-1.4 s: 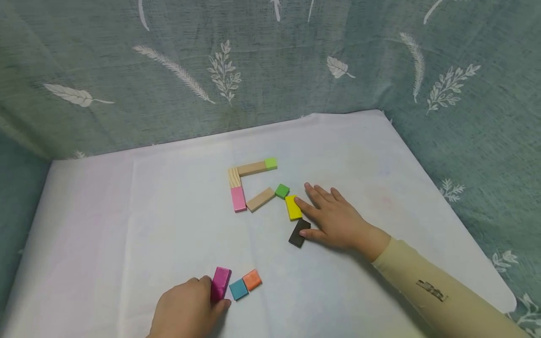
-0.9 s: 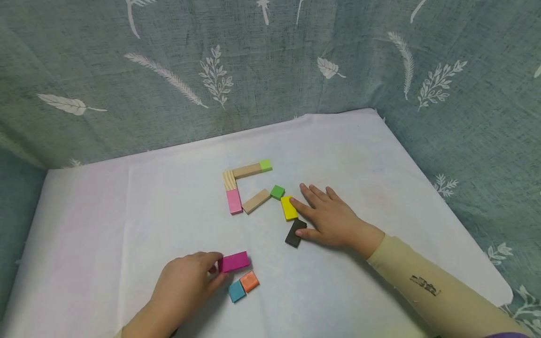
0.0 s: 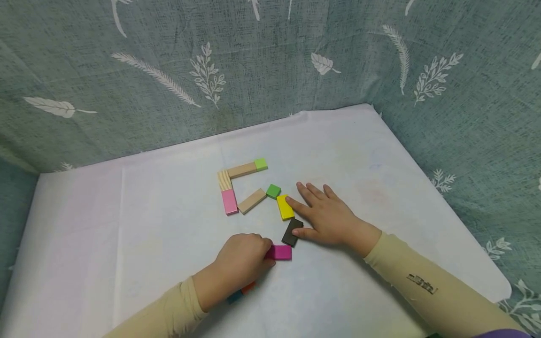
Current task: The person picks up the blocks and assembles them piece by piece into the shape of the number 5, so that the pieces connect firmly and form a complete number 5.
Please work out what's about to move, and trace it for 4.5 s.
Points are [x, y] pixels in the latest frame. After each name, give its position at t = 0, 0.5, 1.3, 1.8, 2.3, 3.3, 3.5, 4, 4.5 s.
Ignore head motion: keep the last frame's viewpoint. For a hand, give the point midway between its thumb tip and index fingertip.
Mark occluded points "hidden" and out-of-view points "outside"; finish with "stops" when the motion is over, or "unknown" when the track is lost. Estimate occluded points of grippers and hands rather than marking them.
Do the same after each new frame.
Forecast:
orange square block: [249, 287] [249, 287] [249, 287] [249, 287] [249, 287] [249, 256] [252, 253] stops
left hand: [263, 258] [239, 273] [200, 208] [208, 230] [208, 244] [236, 260] [241, 258] stops

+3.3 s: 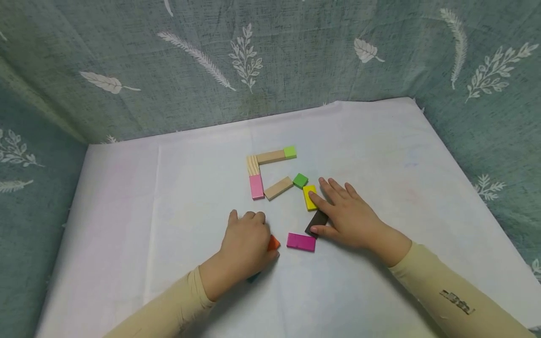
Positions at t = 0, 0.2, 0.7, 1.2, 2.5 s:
teal square block: [253, 277] [253, 277] [253, 277] [253, 277] [251, 264]
left hand: [262, 245] [267, 244] [269, 246] [270, 245] [247, 267]

